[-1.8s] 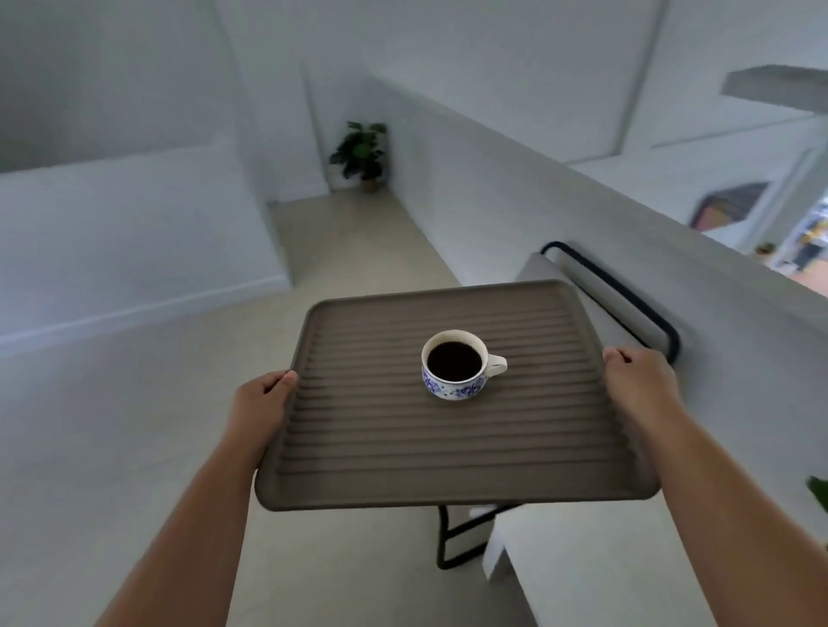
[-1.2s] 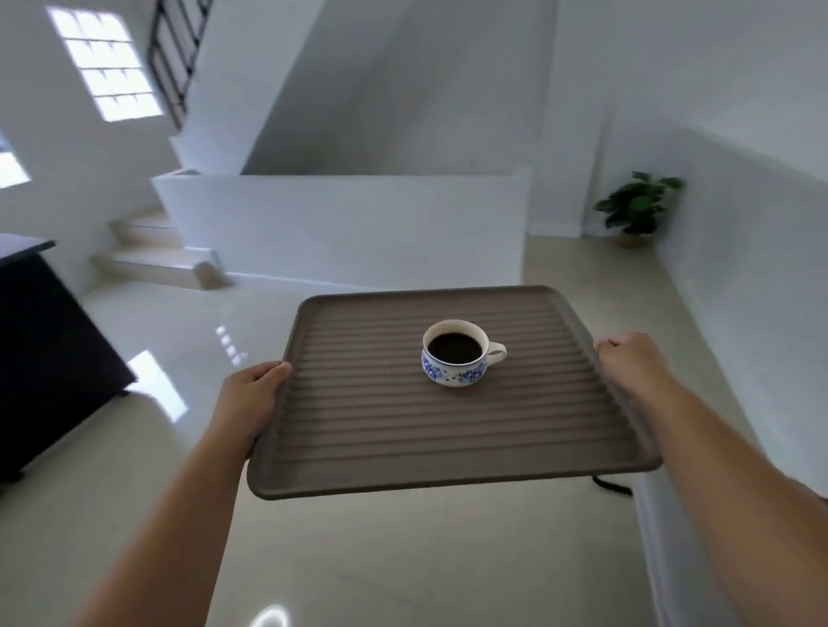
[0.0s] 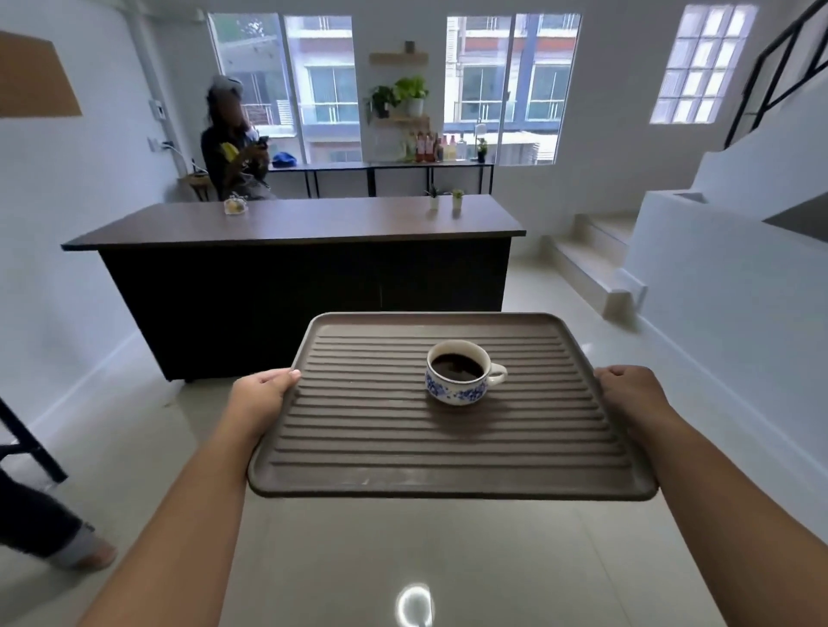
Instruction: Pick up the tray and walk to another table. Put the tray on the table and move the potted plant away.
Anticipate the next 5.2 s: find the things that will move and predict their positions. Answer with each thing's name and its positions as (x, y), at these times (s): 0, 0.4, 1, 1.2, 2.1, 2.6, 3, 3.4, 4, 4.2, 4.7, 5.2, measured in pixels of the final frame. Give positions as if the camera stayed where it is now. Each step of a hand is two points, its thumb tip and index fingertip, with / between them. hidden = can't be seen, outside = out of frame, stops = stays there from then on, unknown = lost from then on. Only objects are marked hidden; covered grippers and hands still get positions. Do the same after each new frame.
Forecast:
gray ribbed tray: (446, 397) (444, 324) (437, 257) (429, 248) (421, 238) (422, 241) (422, 245) stops
blue and white coffee cup: (458, 372) (453, 290) (442, 228) (430, 221) (423, 213) stops
left hand: (298, 375)/(298, 373) (347, 292)/(347, 294) (370, 236)/(368, 239) (365, 227)/(364, 229) (371, 218)/(372, 222) (375, 220)/(373, 222) (374, 221)/(371, 223) (395, 204)/(393, 201) (432, 205)/(426, 202) (436, 204)/(431, 200) stops
right hand: (595, 375)/(588, 398) (544, 299)/(546, 313) (504, 228)/(503, 238) (487, 221)/(486, 230) (469, 213)/(469, 221) (468, 214)/(468, 220) (468, 216)/(468, 222) (468, 210)/(470, 215) (450, 205)/(461, 205) (449, 204)/(458, 204) (452, 203)/(459, 203) (457, 206)/(470, 204)

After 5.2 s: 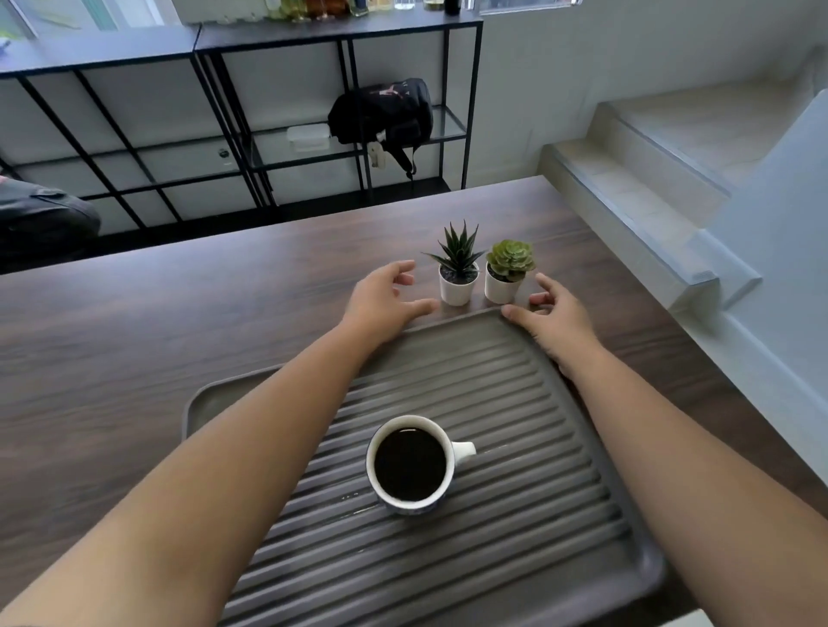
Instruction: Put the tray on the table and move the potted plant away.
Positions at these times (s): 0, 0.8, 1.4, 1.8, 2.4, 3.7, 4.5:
gray ribbed tray: (414, 463) (393, 475) (387, 437) (375, 426) stops
blue and white coffee cup: (410, 464) (396, 456) (393, 411) (391, 414) (387, 407) (352, 416) (352, 416)
spiky succulent in white pot: (457, 270) (457, 270) (457, 270) (457, 270) (457, 270) (462, 252) (509, 174)
rosette succulent in white pot: (506, 270) (506, 270) (506, 270) (506, 270) (506, 270) (504, 260) (548, 177)
left hand: (438, 303)/(414, 263) (166, 470)/(165, 440) (178, 420)/(178, 399) (180, 418)/(179, 398) (180, 421)/(179, 401) (490, 270)/(414, 238) (530, 190)/(467, 149)
right hand: (503, 305)/(537, 275) (553, 386)/(543, 366) (542, 352)/(533, 334) (435, 426)/(418, 401) (426, 396)/(415, 390) (511, 290)/(519, 255) (539, 193)/(549, 175)

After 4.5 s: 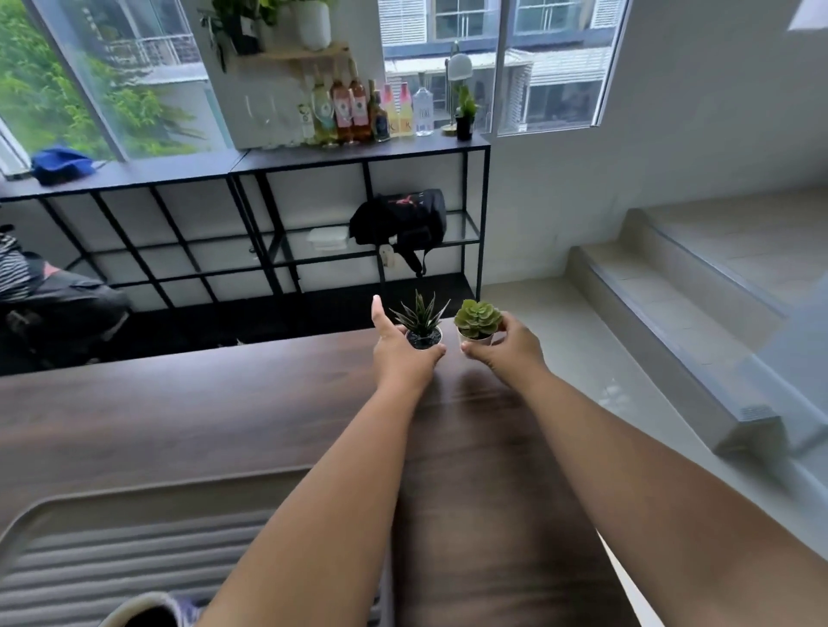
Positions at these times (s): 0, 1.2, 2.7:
gray ribbed tray: (181, 588) (181, 588) (244, 556)
blue and white coffee cup: (149, 614) (149, 614) (251, 517)
left hand: (444, 344)/(376, 297) (437, 575)/(448, 519) outside
right hand: (460, 346)/(478, 324) (443, 491)/(454, 454) (437, 600)/(444, 550)

